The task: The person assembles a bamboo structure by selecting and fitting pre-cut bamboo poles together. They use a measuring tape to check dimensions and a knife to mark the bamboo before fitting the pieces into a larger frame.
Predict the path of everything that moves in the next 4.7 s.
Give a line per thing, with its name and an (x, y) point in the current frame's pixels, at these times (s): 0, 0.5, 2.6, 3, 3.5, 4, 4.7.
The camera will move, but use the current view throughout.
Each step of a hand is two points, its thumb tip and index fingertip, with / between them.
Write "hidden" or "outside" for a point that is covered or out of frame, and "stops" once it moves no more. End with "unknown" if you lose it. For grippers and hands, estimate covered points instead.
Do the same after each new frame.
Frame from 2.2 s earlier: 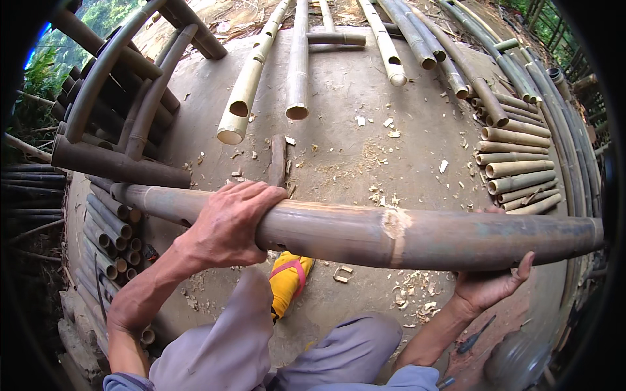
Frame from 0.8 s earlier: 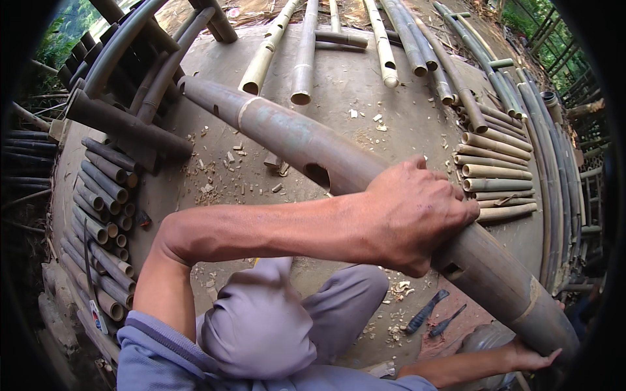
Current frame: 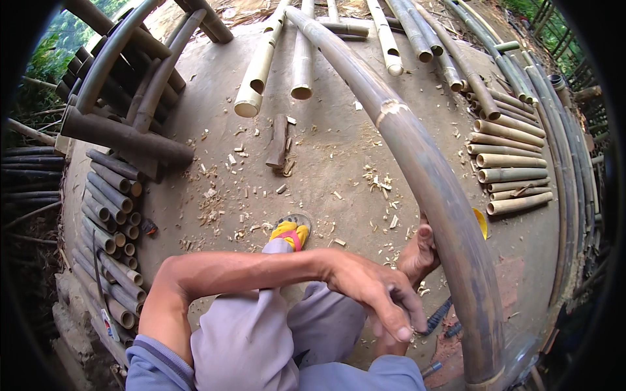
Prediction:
long grey-brown bamboo pole with holes: (430, 176) (414, 162) (244, 58) stops
low wooden stool: hidden hidden (157, 345) (117, 310) (81, 267) stops
left hand: (405, 337)/(418, 327) (437, 181)/(449, 192) (207, 334)/(201, 320) (238, 332)/(238, 319) (193, 294)/(189, 285) (78, 166)/(77, 159) (81, 109)/(77, 98)
right hand: (433, 225)/(441, 210) (405, 200)/(420, 185) (250, 249)/(252, 231) (258, 244)/(261, 224) (242, 239)/(244, 220) (228, 188)/(226, 170) (174, 197)/(177, 180)

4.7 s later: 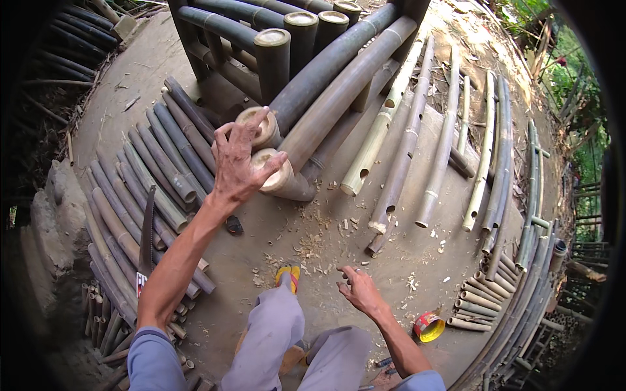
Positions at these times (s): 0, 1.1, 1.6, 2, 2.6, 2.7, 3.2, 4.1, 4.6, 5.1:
bamboo frame with brown rails and olive crosspiece: (256, 44) (256, 44) (264, 42) (256, 46) outside outside hidden (576, 71) (504, 266) (382, 336)
left hand: (280, 154)/(267, 117) (267, 48)/(263, 37) (253, 65)/(259, 39) (249, 69)/(257, 43) (251, 69)/(260, 42) (249, 71)/(257, 44) (244, 67)/(254, 42) (232, 70)/(244, 44) (226, 67)/(237, 43) (223, 57)/(232, 36)
right hand: (341, 284)/(342, 268) (311, 25)/(312, 10) (283, 31)/(293, 14) (247, 37)/(260, 26) outside outside unknown

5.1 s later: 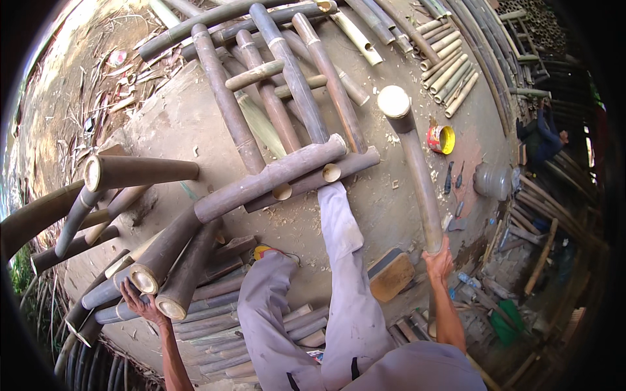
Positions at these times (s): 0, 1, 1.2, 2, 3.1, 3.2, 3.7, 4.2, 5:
bamboo frame with brown rails and olive crosspiece: (426, 210) (386, 213) stops
bamboo frame with dark top rail and tan lower rail: (96, 215) (96, 215) (96, 215) (102, 248) (436, 168) (449, 171) (396, 190) (388, 188) (366, 211)
left hand: (145, 289)/(124, 280) (154, 292)/(131, 281) (158, 290)/(134, 276) (158, 280)/(132, 267) (149, 282)/(125, 268) (147, 280)/(123, 267) (145, 276)/(119, 265) (148, 273)/(122, 261) (160, 282)/(136, 274)
right hand: (426, 253)/(445, 233) (381, 206)/(390, 191) (154, 176)/(130, 160) (112, 239)/(102, 220) (485, 266)/(506, 222) (473, 257)/(493, 224) (392, 243)/(409, 229) (372, 198)/(384, 181) (118, 275)/(112, 251)

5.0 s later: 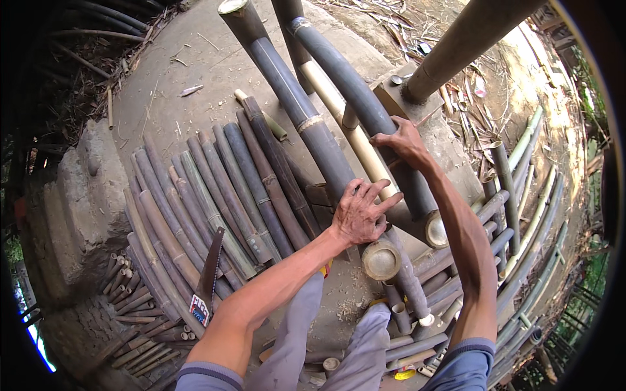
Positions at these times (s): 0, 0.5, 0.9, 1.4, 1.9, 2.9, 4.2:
bamboo frame with dark top rail and pale yellow lower rail: (350, 112) (411, 100) (406, 101) (415, 87) (435, 100) stops
bamboo frame with dark top rail and olive lower rail: (309, 125) (309, 125) (328, 135) (375, 104) (444, 147) stops
bamboo frame with blue-grey top rail and brown lower rail: hidden hidden hidden hidden hidden (479, 233) (448, 173)
left hand: (380, 217)/(399, 196) (376, 218)/(392, 195) (346, 143)/(341, 145) (407, 100)/(393, 106) (362, 222)/(356, 213) (374, 224)/(361, 215) (426, 246)/(413, 218)
right hand: (373, 140)/(384, 126) (448, 135)/(463, 118) (445, 130)/(462, 118) (460, 102)/(458, 99) (495, 208)/(502, 198) (458, 295)/(465, 288) (456, 261)/(460, 259)

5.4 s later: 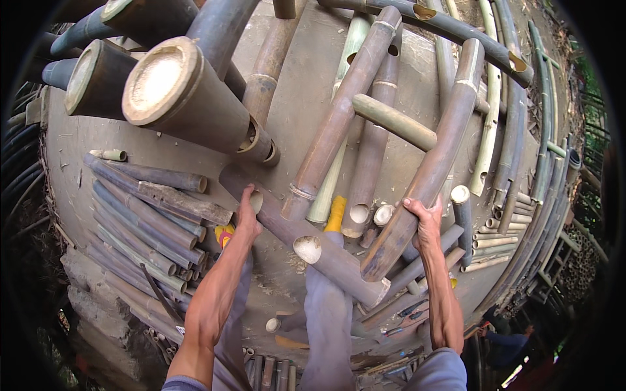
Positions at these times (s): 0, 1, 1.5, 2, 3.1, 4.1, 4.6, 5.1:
bamboo frame with dark top rail and tan lower rail: (391, 298) (391, 298) (391, 298) (391, 298) (391, 298) (426, 327) outside (207, 377)
bamboo frame with blue-grey top rail and brown lower rail: (245, 39) (276, 23) (284, 18) (254, 18) (246, 81) stops
brown bamboo frame with open holes in its posts: (394, 122) (345, 29) (332, 16) (287, 2) (303, 93) stops
left hand: (252, 184)/(259, 191) (274, 132)/(212, 99) (267, 114)/(206, 67) (223, 132)/(155, 82) (240, 273)/(241, 260) (296, 317)/(299, 305) outside (197, 379)/(207, 348)
right hand: (408, 199)/(423, 183) (397, 142)/(438, 92) (351, 78)/(411, 51) outside (281, 343)/(287, 335) (381, 324)/(391, 316) outside outside/(338, 387)

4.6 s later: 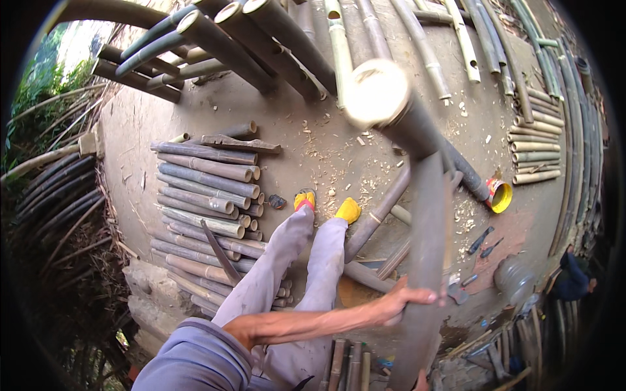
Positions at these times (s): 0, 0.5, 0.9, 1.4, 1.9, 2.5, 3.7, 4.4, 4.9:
bamboo frame with brown rails and olive crosspiece: (399, 213) (399, 213) (399, 213) (399, 213) (399, 213) (399, 213) (402, 215) (418, 205) (409, 214)
bamboo frame with dark top rail and tan lower rail: (430, 264) (211, 173) (203, 112) (198, 84) (205, 89) stops
left hand: (433, 296)/(444, 282) (219, 169)/(238, 153) (171, 92)/(175, 90) (208, 94)/(213, 88) (279, 204)/(281, 199) (330, 215)/(330, 209) (360, 240)/(348, 224) (349, 201)/(344, 173) (350, 181)/(356, 154)
right hand: (392, 373)/(417, 346) (379, 271)/(382, 227) (258, 115)/(253, 90) (248, 75)/(239, 58) (391, 254)/(398, 241) (392, 311)/(398, 303) (413, 227)/(423, 224) (414, 223)/(419, 213) (392, 230)/(396, 225)

